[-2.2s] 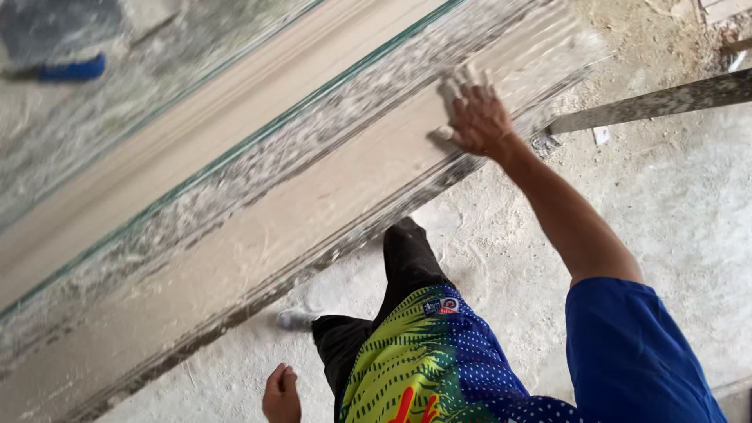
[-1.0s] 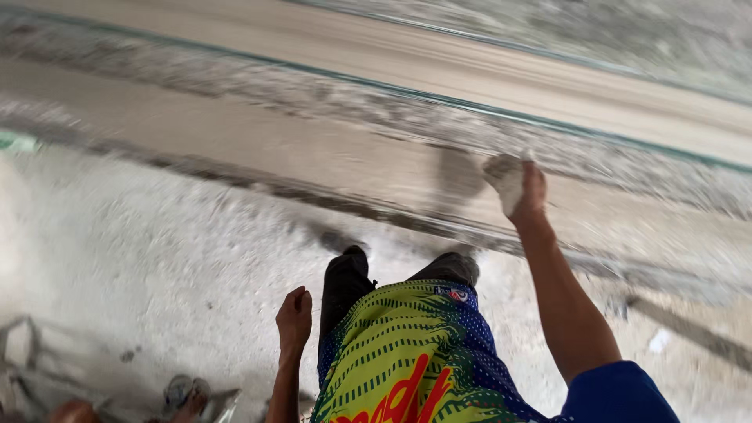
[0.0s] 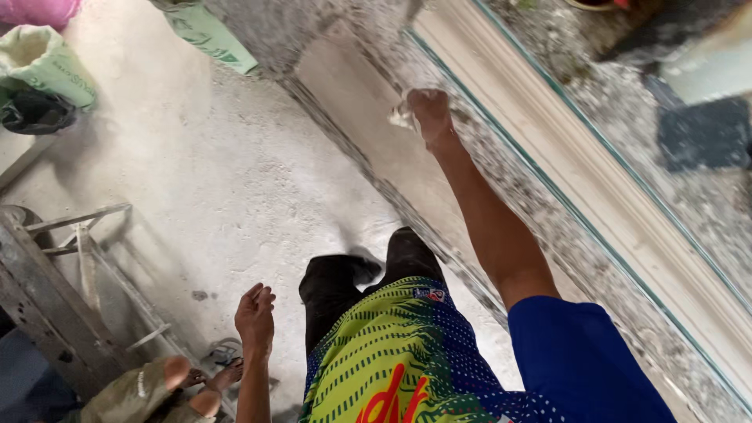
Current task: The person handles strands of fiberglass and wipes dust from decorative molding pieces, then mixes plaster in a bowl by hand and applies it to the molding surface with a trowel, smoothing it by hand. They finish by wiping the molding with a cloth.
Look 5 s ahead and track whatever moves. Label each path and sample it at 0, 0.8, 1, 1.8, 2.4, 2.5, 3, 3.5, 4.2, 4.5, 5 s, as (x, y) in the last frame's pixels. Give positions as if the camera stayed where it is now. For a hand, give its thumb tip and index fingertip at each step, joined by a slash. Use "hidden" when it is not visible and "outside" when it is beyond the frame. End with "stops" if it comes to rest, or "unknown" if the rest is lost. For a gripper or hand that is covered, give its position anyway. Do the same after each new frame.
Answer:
plaster-coated putty knife: hidden hidden hidden hidden outside outside (730, 210) (605, 262) (363, 201) (333, 177) (321, 176)
left hand: (268, 291)/(264, 285) (152, 142)/(155, 138) (199, 129)/(203, 123) (307, 95)/(315, 89) (604, 208)/(618, 206) (664, 223)/(680, 222) (722, 203)/(735, 202) (575, 257)/(596, 243) (294, 100)/(296, 79) (286, 118)/(291, 106) (286, 117)/(299, 119)
right hand: (407, 91)/(410, 107) (374, 63)/(374, 77) (378, 88)/(377, 102) (367, 145)/(382, 144) (457, 231)/(467, 232) (464, 259)/(475, 255) (485, 306)/(483, 304) (532, 265)/(555, 275) (357, 173)/(361, 172) (330, 157)/(331, 148) (324, 152)/(327, 147)

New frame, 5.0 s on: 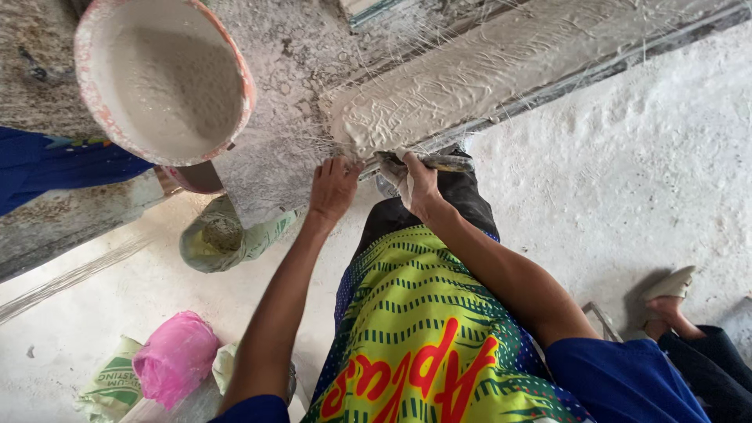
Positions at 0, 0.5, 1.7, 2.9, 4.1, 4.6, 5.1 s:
plaster-coated putty knife: (428, 161) (428, 163) (461, 157) (517, 137) outside outside outside
left hand: (352, 177)/(358, 165) (346, 176)/(348, 173) (349, 182)/(362, 168) (420, 148)/(434, 121) outside (673, 36)/outside outside
right hand: (400, 151)/(395, 147) (400, 152)/(396, 149) (432, 142)/(436, 143) (489, 114)/(491, 118) outside outside outside

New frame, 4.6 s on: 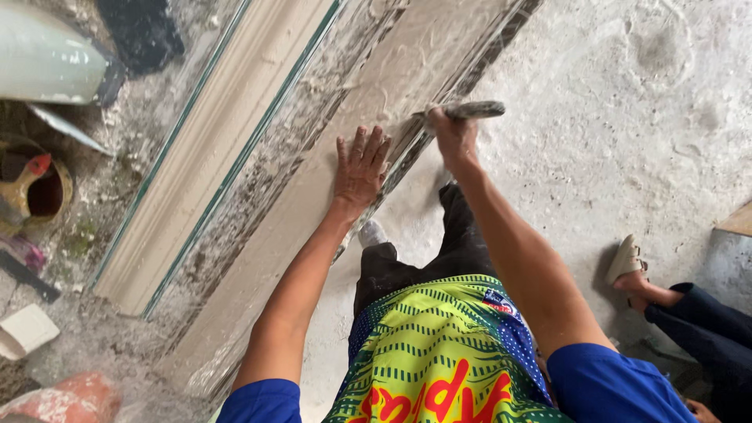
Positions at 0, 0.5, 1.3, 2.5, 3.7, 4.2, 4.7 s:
plaster-coated putty knife: (463, 112) outside outside outside outside outside outside
left hand: (388, 167)/(388, 134) (502, 12)/outside (497, 14)/outside outside outside outside outside
right hand: (428, 100)/(433, 106) outside outside outside outside outside outside

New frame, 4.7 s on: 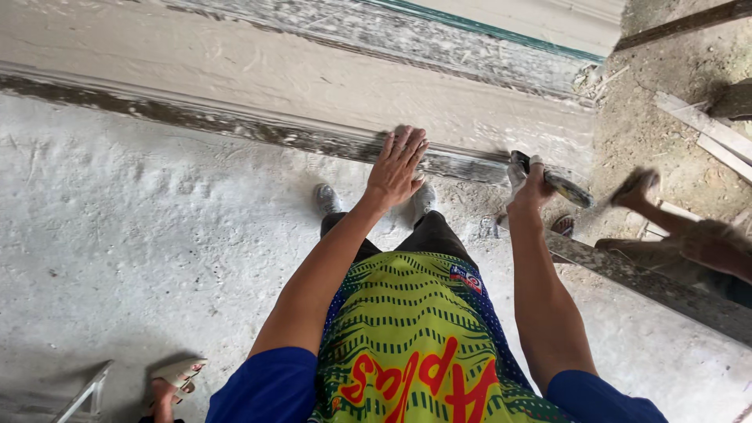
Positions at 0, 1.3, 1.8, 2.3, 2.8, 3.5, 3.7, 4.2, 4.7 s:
plaster-coated putty knife: (552, 180) (587, 251) (594, 216) (570, 175) (588, 214) (624, 173) (599, 116) (584, 121) (574, 57)
left hand: (427, 180)/(428, 136) (549, 196)/(577, 144) (556, 147)/(564, 125) (527, 113)/(508, 89) (553, 177)/(550, 138) (561, 131)/(569, 100) (551, 118)/(553, 96) (533, 132)/(515, 105) (590, 153)/(585, 126)
right hand: (538, 150)/(549, 159) (583, 228)/(573, 224) (586, 195)/(566, 191) (560, 157)/(549, 160) (580, 194)/(564, 193) (601, 161)/(590, 163) (574, 125)/(569, 119) (569, 128)/(570, 129) (557, 84)/(557, 82)

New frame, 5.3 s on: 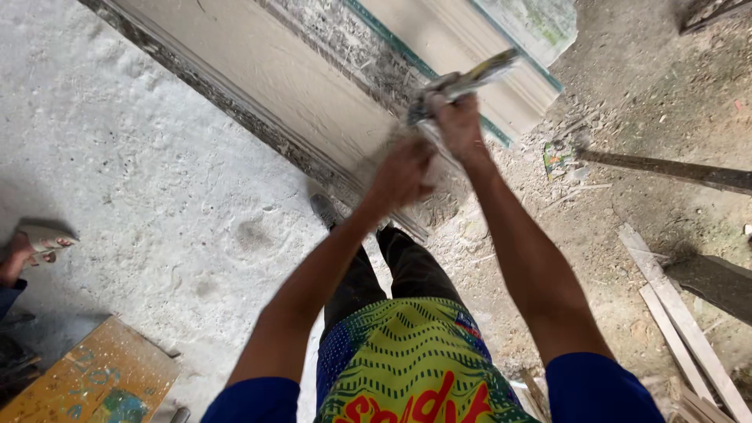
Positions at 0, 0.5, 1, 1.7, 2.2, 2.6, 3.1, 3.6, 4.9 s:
plaster-coated putty knife: (464, 82) (480, 127) (379, 15) outside outside outside outside outside outside
left hand: (442, 187)/(436, 148) (464, 229)/(470, 194) (400, 140)/(392, 102) outside outside outside outside outside outside
right hand: (428, 96)/(430, 94) (457, 146)/(457, 146) (354, 43)/(367, 47) outside outside outside outside outside outside

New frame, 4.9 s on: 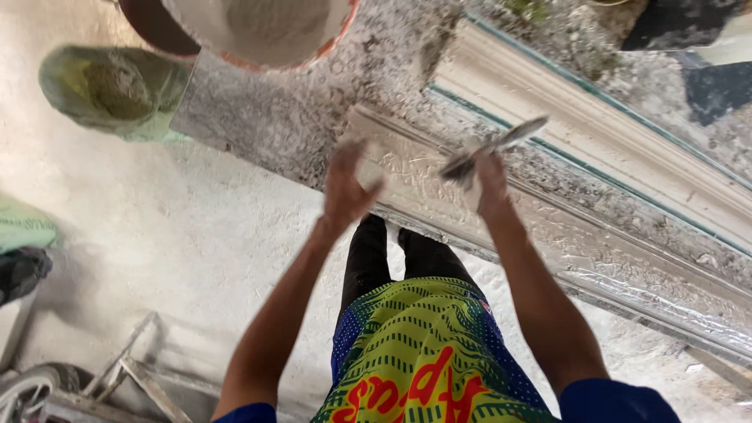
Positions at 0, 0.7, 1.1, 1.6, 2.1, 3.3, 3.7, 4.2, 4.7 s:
plaster-coated putty knife: (496, 146) (469, 197) (410, 194) (422, 108) (401, 4) hidden hidden hidden hidden
wad of plaster-coated fiberglass strands: hidden (413, 163) (365, 150) (232, 179) (97, 169) (7, 44) (3, 48) (10, 41) outside
left hand: (384, 175)/(368, 139) (433, 162)/(430, 161) (387, 152)/(380, 157) (253, 190)/(247, 182) (95, 167)/(106, 158) (31, 57)/(2, 16) (17, 55)/outside (23, 50)/(19, 25) outside/(2, 10)
right hand: (471, 139)/(467, 148) (469, 178)/(447, 174) (424, 177)/(399, 167) (395, 94)/(398, 117) (391, 1)/(391, 12) outside outside outside outside

